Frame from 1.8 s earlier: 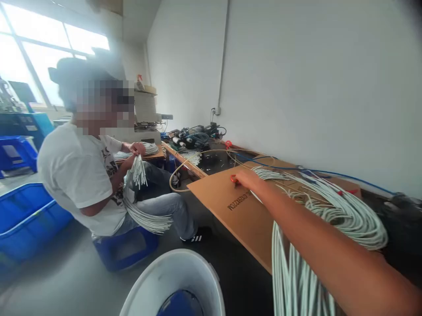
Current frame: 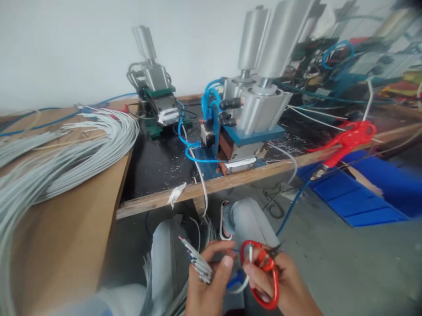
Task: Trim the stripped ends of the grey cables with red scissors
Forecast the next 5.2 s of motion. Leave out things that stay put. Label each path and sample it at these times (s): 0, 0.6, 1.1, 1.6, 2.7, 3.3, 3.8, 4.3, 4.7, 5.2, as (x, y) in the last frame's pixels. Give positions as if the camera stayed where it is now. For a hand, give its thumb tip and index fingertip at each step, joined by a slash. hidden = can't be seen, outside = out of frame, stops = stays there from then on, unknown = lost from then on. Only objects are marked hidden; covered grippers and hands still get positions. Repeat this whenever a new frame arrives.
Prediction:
red scissors: (261, 272) (297, 296) (298, 313) (301, 315) outside outside outside outside outside outside
bundle of grey cables: (200, 265) (218, 288) (236, 312) (241, 312) outside outside outside outside (246, 315) outside
right hand: (240, 265)/(253, 281) (281, 289)/(293, 299) outside outside outside outside outside outside (283, 315)/outside outside

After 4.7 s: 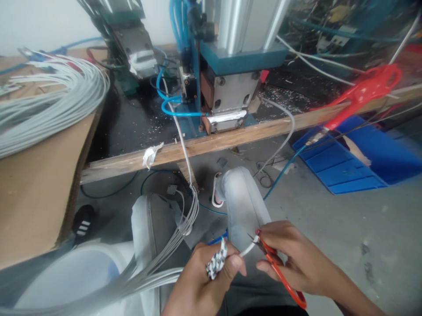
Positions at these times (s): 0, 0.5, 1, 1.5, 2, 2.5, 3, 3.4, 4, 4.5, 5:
bundle of grey cables: (216, 262) (221, 265) (237, 282) (229, 276) (231, 276) (234, 279) (239, 280) stops
left hand: (240, 252)/(244, 279) (241, 255)/(245, 281) (238, 254)/(251, 257) (247, 260)/(254, 286) (244, 255)/(253, 267) (245, 256)/(255, 266) (244, 253)/(252, 259) (245, 254)/(253, 263) (244, 257)/(251, 271) (242, 257)/(247, 273) (242, 256)/(247, 273)
right hand: (252, 261)/(281, 264) (280, 286)/(254, 270) (257, 257)/(282, 265) (259, 268)/(280, 262) (261, 264)/(281, 264) (262, 271)/(283, 269) (264, 262)/(281, 268) (262, 265)/(283, 270) (260, 262)/(278, 261) (261, 264)/(278, 266) (258, 264)/(277, 265)

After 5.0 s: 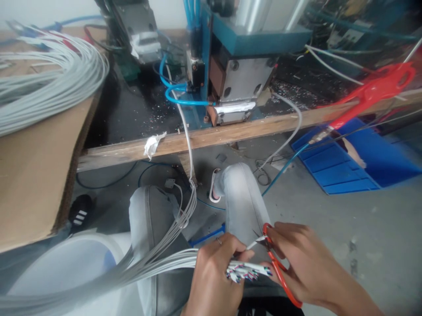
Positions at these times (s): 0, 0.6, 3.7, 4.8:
red scissors: (277, 262) (279, 263) (56, 143) (56, 143)
bundle of grey cables: (240, 271) (243, 269) outside (168, 302)
left hand: (242, 249)/(246, 265) (242, 247)/(247, 263) outside (211, 267)/(214, 283)
right hand: (257, 257)/(275, 258) (258, 261)/(277, 264) (239, 311)/outside (208, 261)/(209, 274)

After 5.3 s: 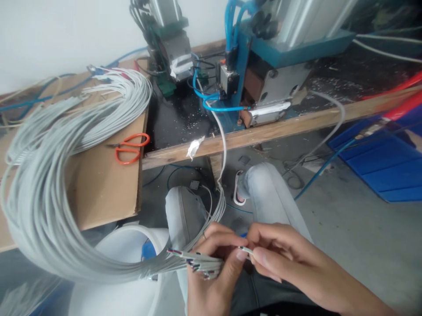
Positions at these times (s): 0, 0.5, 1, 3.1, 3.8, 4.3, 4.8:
red scissors: (130, 148) (130, 148) (130, 148) (131, 158) (217, 203) (283, 238) (287, 240)
bundle of grey cables: (203, 265) (194, 289) (195, 298) hidden (217, 236) (212, 218) (219, 219)
left hand: (245, 245)/(247, 246) (247, 267)/(241, 267) (242, 268)/(240, 267) unknown
right hand: (249, 249)/(260, 268) (244, 257)/(252, 279) (248, 265)/(259, 283) (132, 160)/(147, 159) unknown

